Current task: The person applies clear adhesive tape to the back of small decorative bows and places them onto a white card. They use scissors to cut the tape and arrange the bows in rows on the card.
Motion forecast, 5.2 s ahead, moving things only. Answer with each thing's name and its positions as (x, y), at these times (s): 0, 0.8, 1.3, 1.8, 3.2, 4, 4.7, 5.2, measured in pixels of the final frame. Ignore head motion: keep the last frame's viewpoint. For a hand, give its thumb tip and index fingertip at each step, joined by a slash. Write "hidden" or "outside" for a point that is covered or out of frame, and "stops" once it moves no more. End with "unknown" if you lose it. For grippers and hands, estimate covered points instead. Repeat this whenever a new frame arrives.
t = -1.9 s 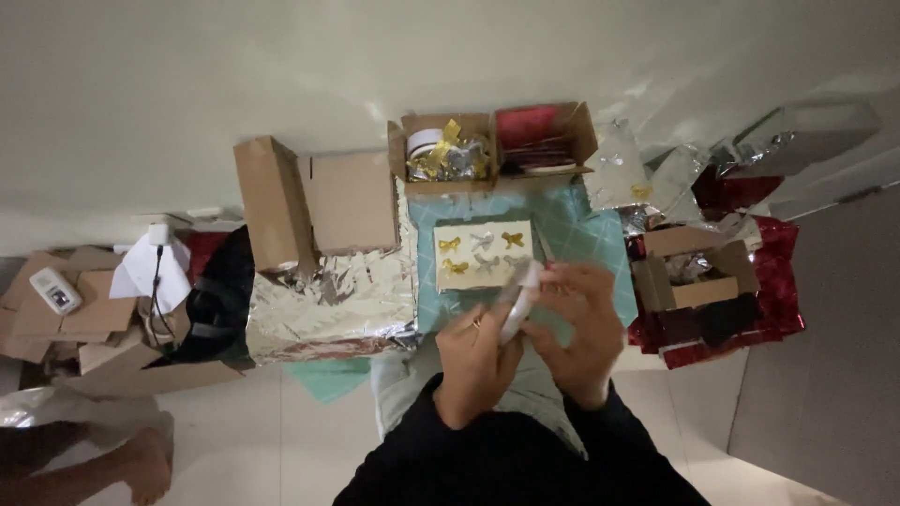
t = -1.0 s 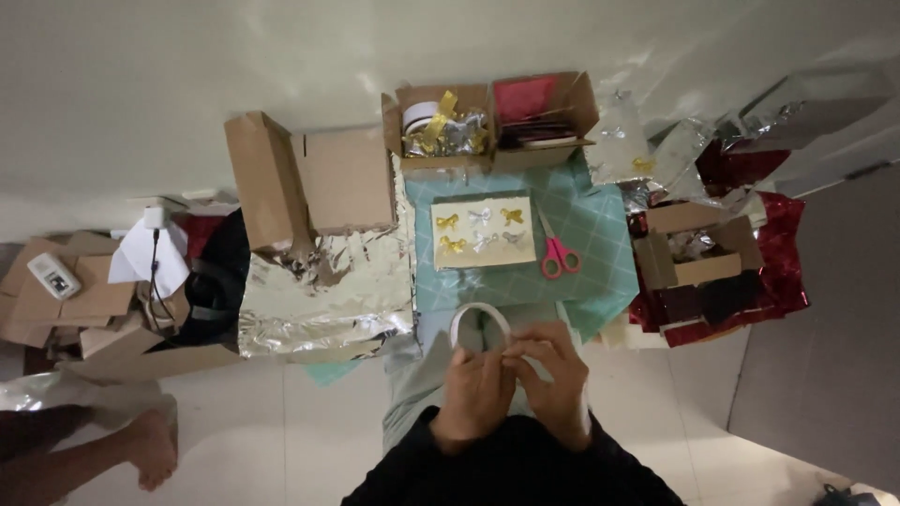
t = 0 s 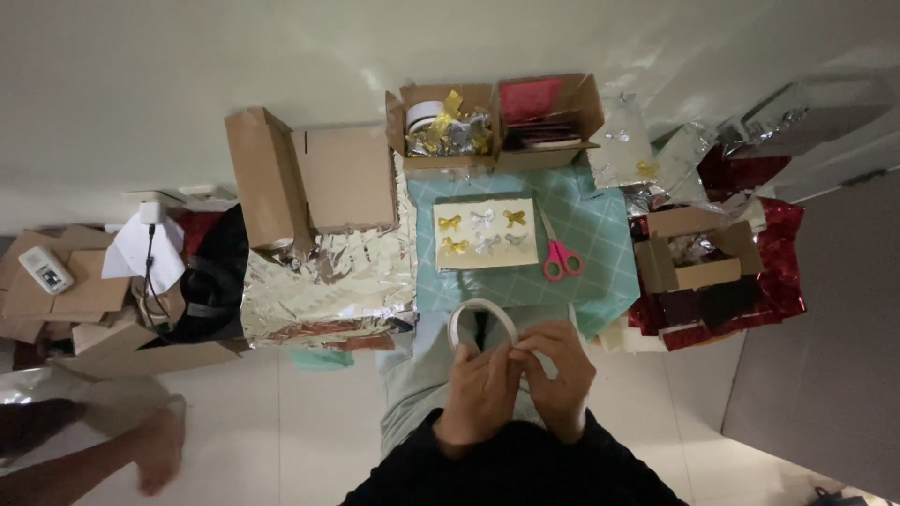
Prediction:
roll of clear tape: (482, 329) (383, 251) (375, 238) stops
left hand: (515, 363)/(515, 346) (408, 274)/(401, 260) (419, 231)/(412, 197) (433, 200)/(439, 159) (449, 271)/(451, 264) (442, 224)/(443, 216) (445, 269)/(441, 258) (434, 232)/(430, 225)
right hand: (519, 346)/(525, 342) (534, 243)/(533, 231) (480, 190)/(473, 184) (471, 172)/(475, 187) (483, 268)/(478, 251) (466, 253)/(473, 253) (477, 294)/(474, 294) (475, 247)/(478, 240)

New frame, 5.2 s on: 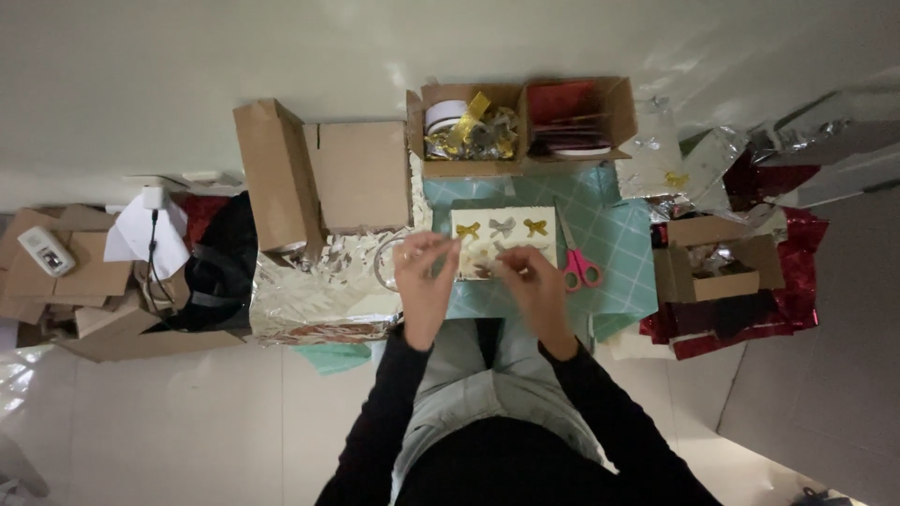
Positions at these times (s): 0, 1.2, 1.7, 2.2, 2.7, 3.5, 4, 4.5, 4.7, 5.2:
roll of clear tape: (395, 263) (395, 263) (395, 263) (400, 267) (422, 289) (513, 281) (522, 266) (510, 262) (512, 267) (517, 281)
left hand: (457, 251)/(453, 243) (441, 173)/(437, 154) (396, 230)/(391, 234) (416, 301)/(415, 285) (420, 310)/(416, 298) (497, 318)/(495, 299) (527, 319)/(521, 308) (525, 306)/(521, 295) (529, 308)/(526, 296) (536, 317)/(537, 308)
right hand: (498, 265)/(501, 257) (471, 229)/(466, 218) (504, 268)/(491, 251) (505, 294)/(498, 277) (484, 299)/(478, 271) (518, 292)/(526, 258) (550, 278)/(550, 275) (564, 248)/(561, 222) (548, 274)/(547, 252) (553, 270)/(551, 265)

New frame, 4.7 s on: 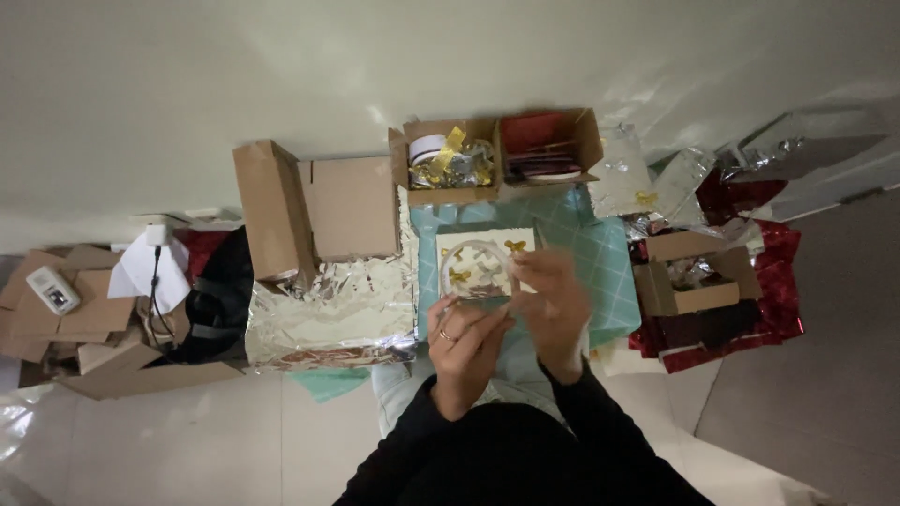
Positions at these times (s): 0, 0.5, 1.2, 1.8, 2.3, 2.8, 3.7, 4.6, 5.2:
roll of clear tape: (478, 277) (481, 286) (473, 288) (469, 283) (470, 274) (469, 272) (471, 272) (463, 266) (470, 274)
left hand: (509, 321)/(503, 308) (516, 329)/(514, 318) (502, 330)/(497, 323) (494, 318)/(498, 315) (491, 311)/(491, 309) (490, 309)/(492, 305) (497, 313)/(493, 306) (485, 307)/(479, 290) (496, 313)/(488, 304)
right hand: (524, 287)/(521, 266) (529, 284)/(528, 279) (531, 303)/(533, 255) (505, 295)/(517, 279) (515, 284)/(517, 262) (509, 260)/(515, 262) (507, 278)/(511, 269) (510, 285)/(511, 279) (503, 275)/(509, 263)

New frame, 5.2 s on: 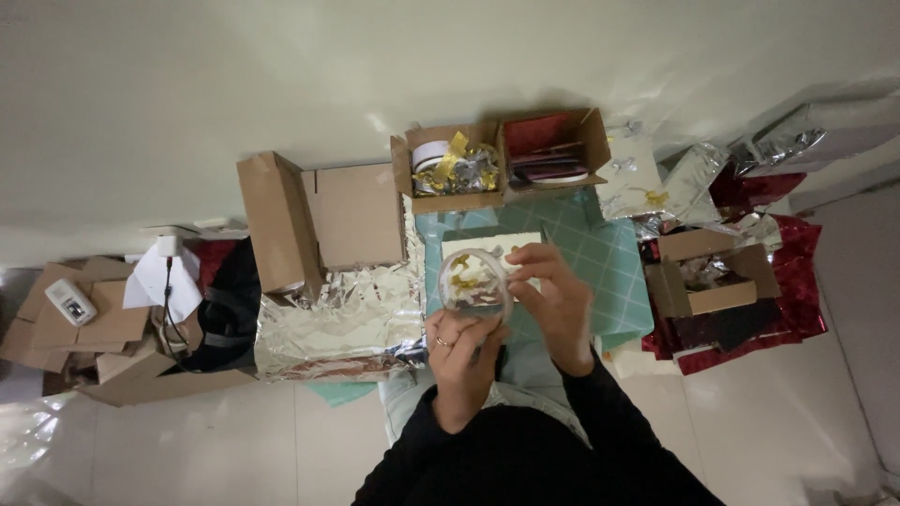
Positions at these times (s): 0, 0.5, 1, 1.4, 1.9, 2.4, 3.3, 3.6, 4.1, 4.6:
roll of clear tape: (475, 288) (478, 290) (484, 294) (484, 301) (487, 311) (486, 308) (493, 307) (494, 309) (507, 316) (506, 319)
left hand: (503, 328)/(495, 320) (506, 328)/(498, 319) (510, 336)/(491, 278) (514, 339)/(500, 284) (516, 343)/(505, 289) (515, 343)/(509, 292) (518, 339)/(511, 304) (521, 342)/(513, 310) (515, 355)/(508, 346) (519, 355)/(511, 352)
right hand: (509, 289)/(515, 277) (514, 276)/(520, 281) (507, 274)/(516, 280) (505, 277)/(519, 289) (503, 287)/(515, 286) (508, 302)/(511, 282) (517, 295)/(515, 277) (519, 290)/(518, 282) (538, 283)/(536, 283) (535, 281)/(535, 281)

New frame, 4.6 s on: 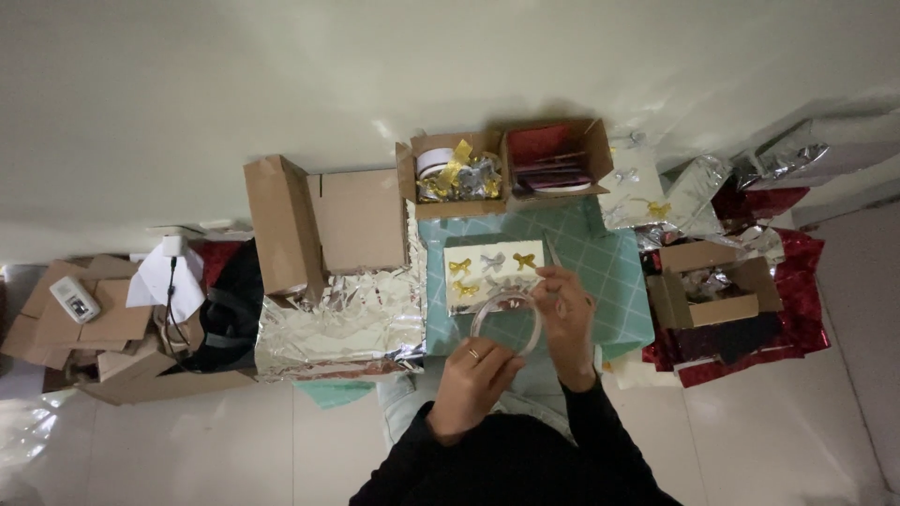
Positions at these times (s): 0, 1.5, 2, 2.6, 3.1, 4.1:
right hand: (536, 289)/(536, 289) (540, 286)/(540, 286) (542, 286)/(542, 287) (548, 287)/(552, 277) (550, 288)/(548, 290) (545, 293)/(544, 295)

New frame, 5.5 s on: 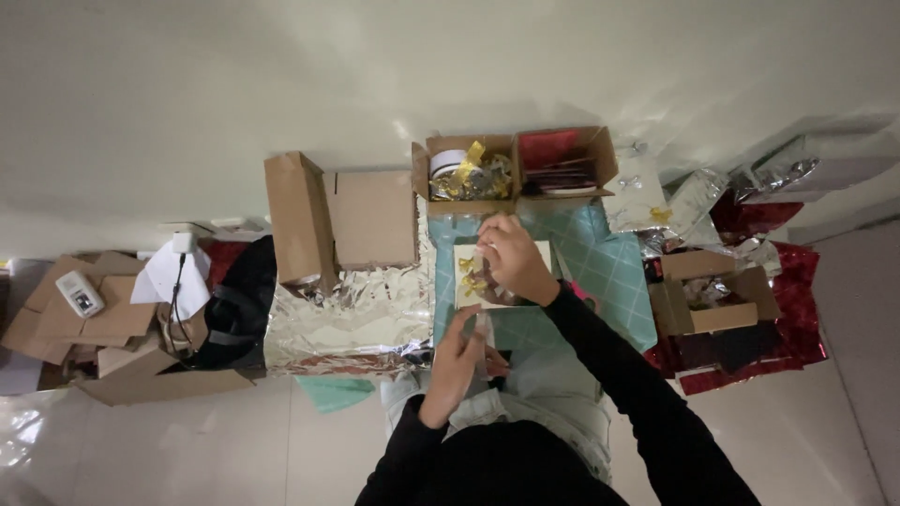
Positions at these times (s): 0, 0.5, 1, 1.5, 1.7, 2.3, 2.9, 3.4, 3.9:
roll of clear tape: (481, 342) (486, 345) (485, 339) (487, 339) (486, 338) (480, 346) (473, 363) (477, 384) (484, 382)
left hand: (479, 331)/(483, 309) (478, 317)/(485, 310) (477, 313)/(481, 306) (476, 311)/(479, 307) (475, 311)/(479, 308) (493, 339)/(494, 331) (488, 355)/(492, 348) (494, 374)/(495, 371) (500, 375)/(501, 373)
right hand: (480, 248)/(485, 244) (476, 242)/(479, 241) (472, 242)/(476, 241) (474, 244)/(474, 242) (472, 241)/(474, 241) (520, 252)/(520, 250) (545, 275)/(547, 273) (550, 305)/(551, 303) (534, 335)/(527, 342)

